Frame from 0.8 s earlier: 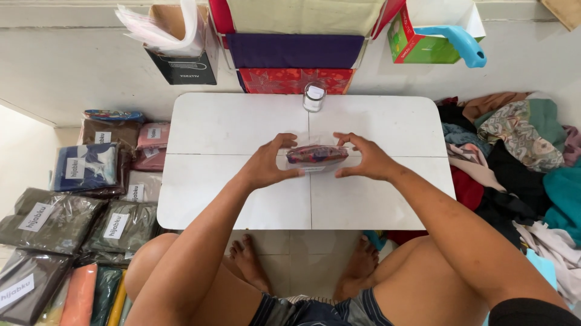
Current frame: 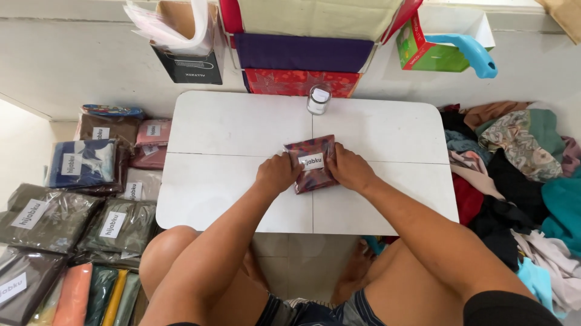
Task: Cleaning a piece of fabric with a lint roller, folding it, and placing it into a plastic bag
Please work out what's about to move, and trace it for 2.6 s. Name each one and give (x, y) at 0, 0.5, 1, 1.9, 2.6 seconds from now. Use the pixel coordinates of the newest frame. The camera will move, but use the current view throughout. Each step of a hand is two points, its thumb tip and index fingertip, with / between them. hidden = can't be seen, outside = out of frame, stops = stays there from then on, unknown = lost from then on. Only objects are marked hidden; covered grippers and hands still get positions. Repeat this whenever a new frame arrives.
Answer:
bagged maroon patterned fabric with white label: (312, 163) (313, 162) (311, 162) (332, 120) (141, 185)
left hand: (302, 166)/(286, 165) (310, 177)/(308, 146) (309, 177)/(307, 146) (324, 116)/(310, 108) (129, 193)/(98, 183)
right hand: (329, 161)/(337, 149) (316, 169)/(318, 141) (314, 170)/(316, 143) (352, 106)/(365, 84) (319, 141)/(315, 117)

